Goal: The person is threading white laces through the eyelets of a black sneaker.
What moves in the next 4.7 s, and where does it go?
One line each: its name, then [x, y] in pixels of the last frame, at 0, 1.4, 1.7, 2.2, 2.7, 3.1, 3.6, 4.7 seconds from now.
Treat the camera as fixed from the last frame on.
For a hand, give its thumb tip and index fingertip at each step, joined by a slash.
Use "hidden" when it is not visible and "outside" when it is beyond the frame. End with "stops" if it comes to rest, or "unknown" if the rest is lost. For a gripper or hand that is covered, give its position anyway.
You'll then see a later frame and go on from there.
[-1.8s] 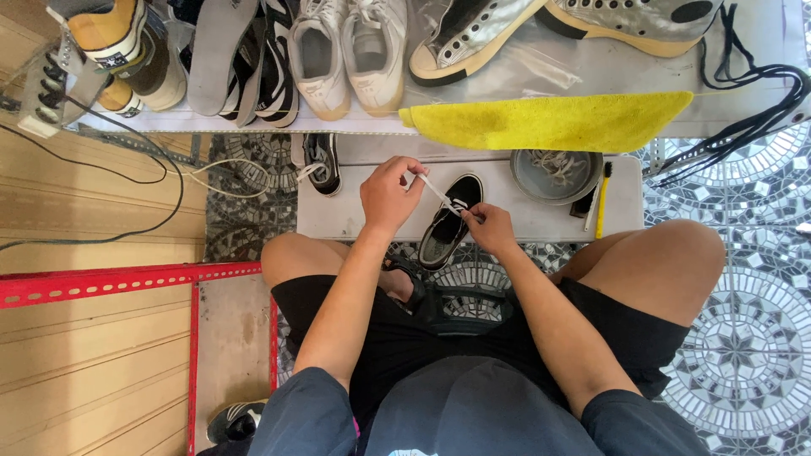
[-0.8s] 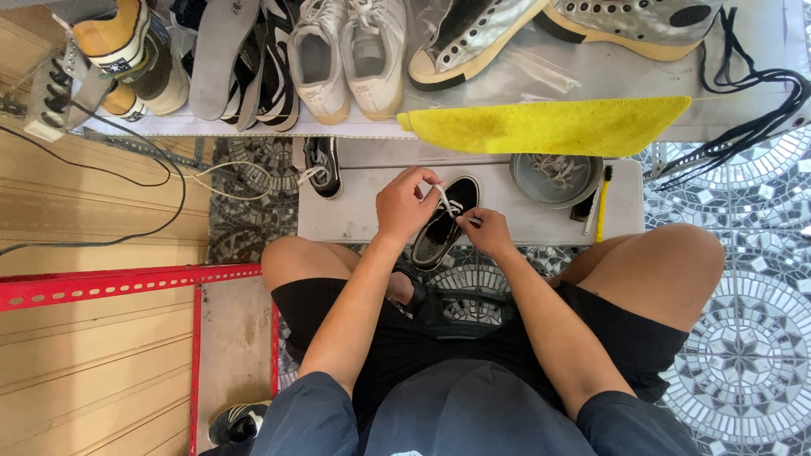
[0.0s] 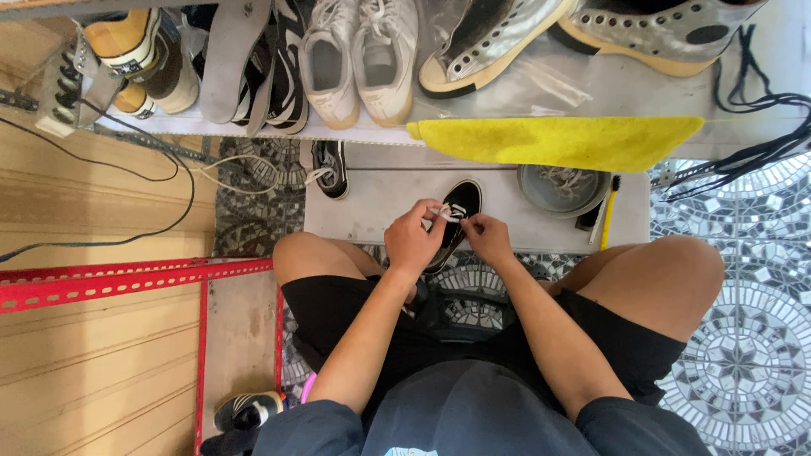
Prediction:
left hand: [445, 213]/[441, 209] [425, 216]/[425, 211] [420, 206]/[419, 202] [423, 205]/[421, 200] [428, 205]/[424, 203] [426, 205]/[424, 205] [426, 205]/[422, 205] [427, 204]/[430, 195]

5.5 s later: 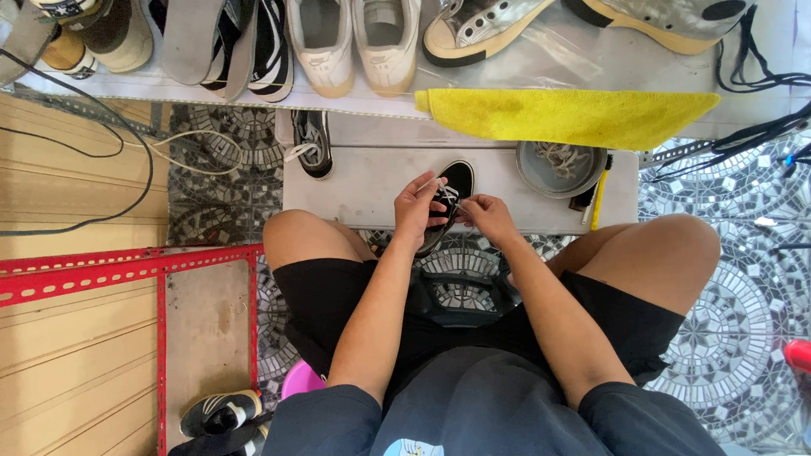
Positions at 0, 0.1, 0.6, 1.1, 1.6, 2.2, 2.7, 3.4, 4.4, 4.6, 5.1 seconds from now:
left hand: [435, 181]/[433, 174] [435, 182]/[434, 175] [428, 183]/[428, 180] [432, 184]/[432, 181] [433, 185]/[434, 183] [433, 185]/[433, 183] [435, 188]/[437, 186] stops

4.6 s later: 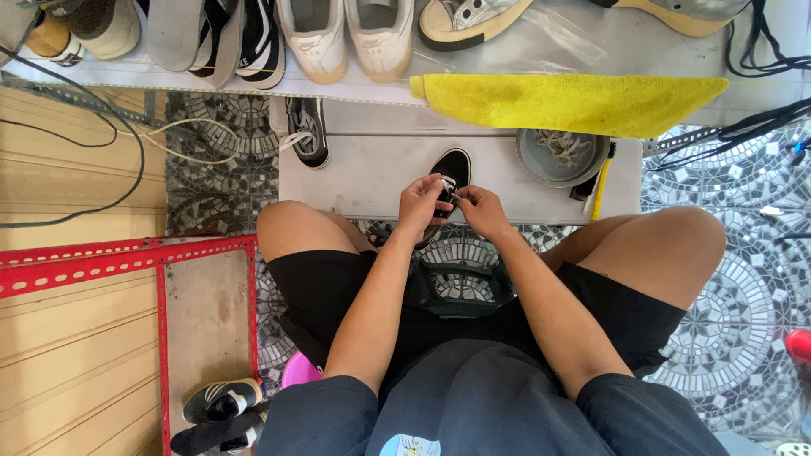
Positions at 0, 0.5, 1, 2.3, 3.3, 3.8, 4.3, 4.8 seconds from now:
white shoelace: [449, 184] [448, 184] [444, 187] [448, 183] [455, 185] [460, 199] [461, 214] [460, 220]
left hand: [439, 181]/[440, 177] [442, 185]/[440, 180] [431, 207]/[429, 183] [429, 188]/[429, 198] [360, 169]/[371, 182] [268, 151]/[288, 181] [321, 269]/[334, 289] [324, 228]/[342, 210]
right hand: [461, 199]/[455, 196] [460, 192]/[456, 195] [454, 196]/[452, 201] [449, 209]/[471, 210] [541, 166]/[532, 192] [771, 118]/[732, 157] [767, 81]/[724, 120] [651, 135]/[642, 128]

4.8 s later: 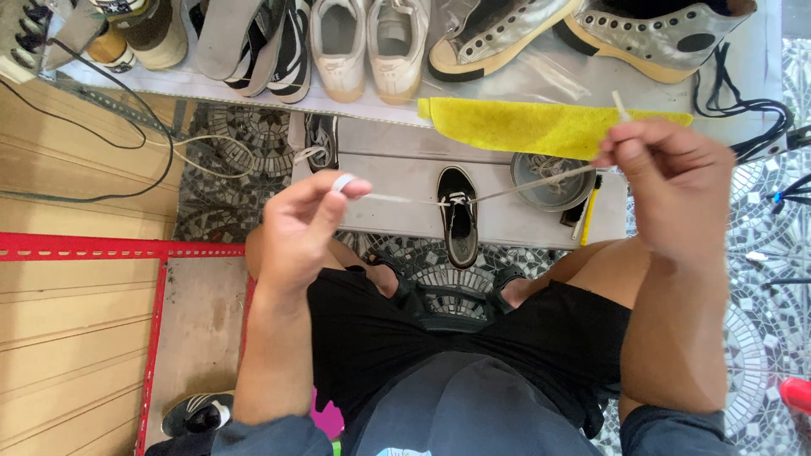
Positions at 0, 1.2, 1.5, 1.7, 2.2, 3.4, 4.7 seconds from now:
white shoelace: [457, 200] [498, 163] [505, 161] [508, 157] [479, 205] [462, 199] [458, 205]
left hand: [342, 195]/[357, 185] [529, 93]/[521, 82] [553, 94]/[544, 79] [552, 87]/[545, 75] [449, 125]/[443, 124] [452, 216]/[448, 213] [434, 218]/[439, 213]
right hand: [619, 138]/[612, 132] [529, 96]/[542, 89] [545, 78]/[562, 69] [546, 78]/[559, 68] [556, 98]/[557, 94] [532, 191]/[534, 188] [483, 197]/[484, 197]

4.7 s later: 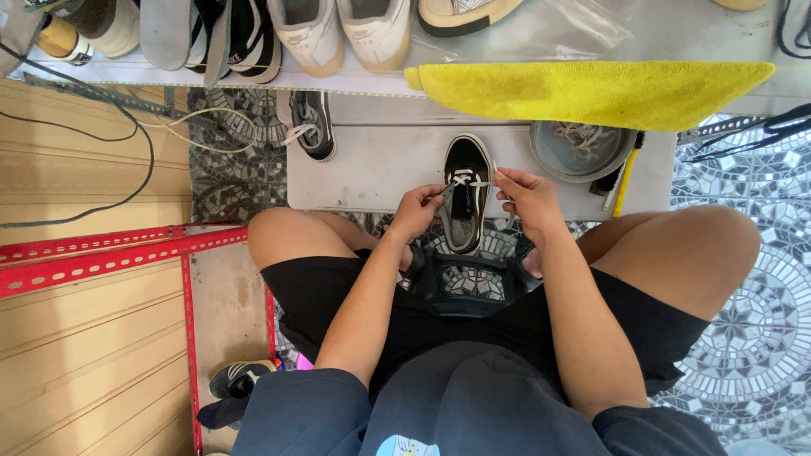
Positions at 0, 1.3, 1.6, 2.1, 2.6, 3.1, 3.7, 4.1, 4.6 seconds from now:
right hand: [494, 174]/[497, 171] [460, 194]/[463, 192] [459, 193]/[460, 193] [459, 191]/[461, 192] [453, 191]/[455, 188] [452, 193]/[454, 192] [451, 194]/[454, 195] [453, 189]/[457, 193] [458, 183]/[463, 193]

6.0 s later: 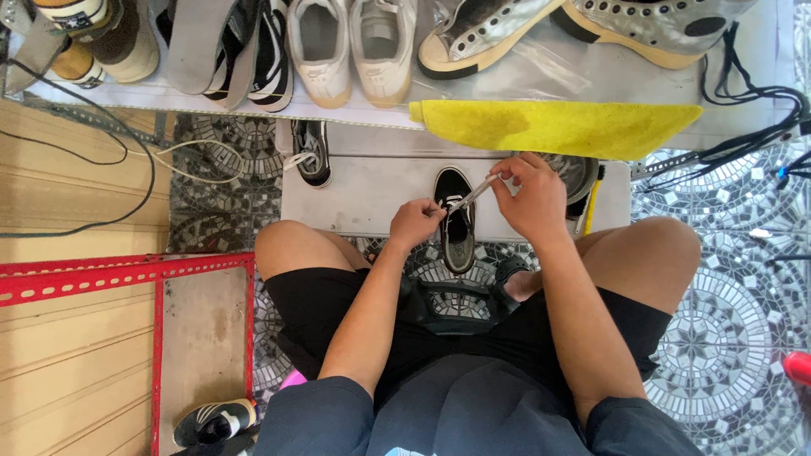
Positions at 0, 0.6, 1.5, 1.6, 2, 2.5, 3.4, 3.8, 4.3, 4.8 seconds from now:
right hand: [495, 182]/[495, 175] [491, 175]/[499, 184] [474, 182]/[474, 195] [471, 180]/[469, 196] [483, 173]/[477, 183] [485, 178]/[471, 169] [475, 167]/[469, 169] [474, 169]/[466, 171] stops

